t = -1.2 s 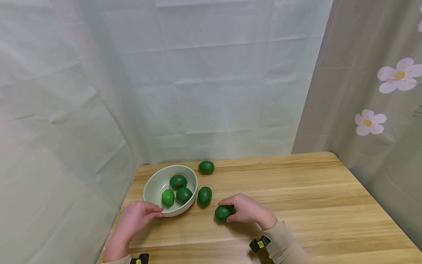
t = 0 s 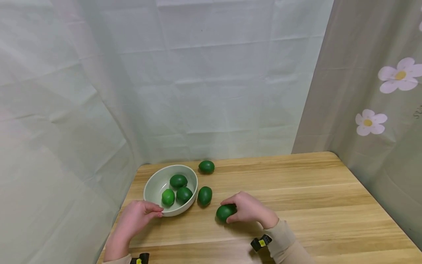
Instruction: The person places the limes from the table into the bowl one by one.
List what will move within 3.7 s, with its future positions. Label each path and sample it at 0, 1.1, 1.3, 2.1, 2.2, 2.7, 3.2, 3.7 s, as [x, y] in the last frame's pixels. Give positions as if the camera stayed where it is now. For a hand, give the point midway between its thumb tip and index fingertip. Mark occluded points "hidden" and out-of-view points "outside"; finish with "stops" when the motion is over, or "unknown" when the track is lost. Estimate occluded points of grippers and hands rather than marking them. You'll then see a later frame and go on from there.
dark green lime: [226, 213] [227, 206] [228, 206] [230, 200] [230, 199] [231, 194] [229, 192] [226, 191]
right hand: [216, 215] [218, 208] [218, 207] [221, 201] [221, 200] [222, 195] [220, 193] [217, 192]

